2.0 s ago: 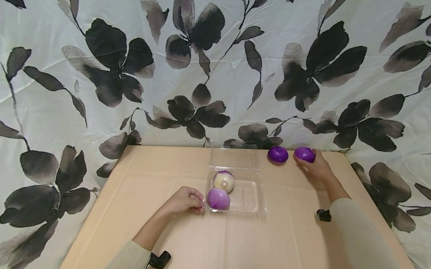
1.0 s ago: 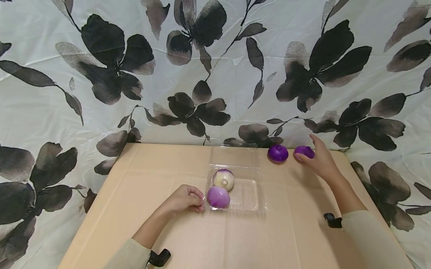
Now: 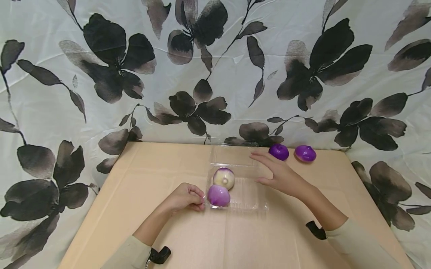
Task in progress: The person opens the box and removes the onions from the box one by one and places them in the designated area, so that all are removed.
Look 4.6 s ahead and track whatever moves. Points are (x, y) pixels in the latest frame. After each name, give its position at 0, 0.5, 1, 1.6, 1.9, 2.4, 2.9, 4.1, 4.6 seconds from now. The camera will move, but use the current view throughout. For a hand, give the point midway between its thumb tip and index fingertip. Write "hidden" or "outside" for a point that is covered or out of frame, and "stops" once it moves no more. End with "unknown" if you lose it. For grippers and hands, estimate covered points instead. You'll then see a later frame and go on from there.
light purple onion: (218, 196) (218, 196) (218, 196) (221, 194) (221, 195) (224, 193) (231, 188) (280, 162) (284, 172)
right hand: (251, 169) (229, 187) (221, 192) (216, 198) (216, 198) (218, 197) (227, 192) (280, 162) (284, 171)

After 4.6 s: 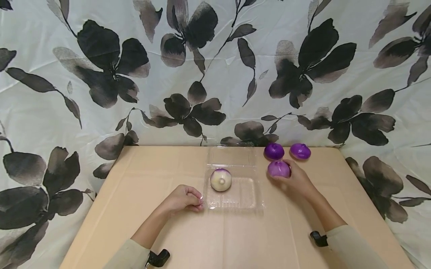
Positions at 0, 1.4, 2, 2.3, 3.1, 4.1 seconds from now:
right hand: (278, 169) (278, 167) (279, 164) (279, 161) (248, 166) (220, 177)

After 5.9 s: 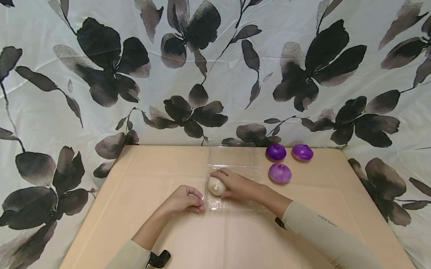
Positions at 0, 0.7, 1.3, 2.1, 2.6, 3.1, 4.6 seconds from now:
white onion with purple tinge: (217, 185) (224, 178) (242, 170) (280, 165) (300, 162) (311, 168) (310, 179)
right hand: (214, 187) (220, 181) (239, 172) (278, 165) (300, 162) (311, 166) (312, 179)

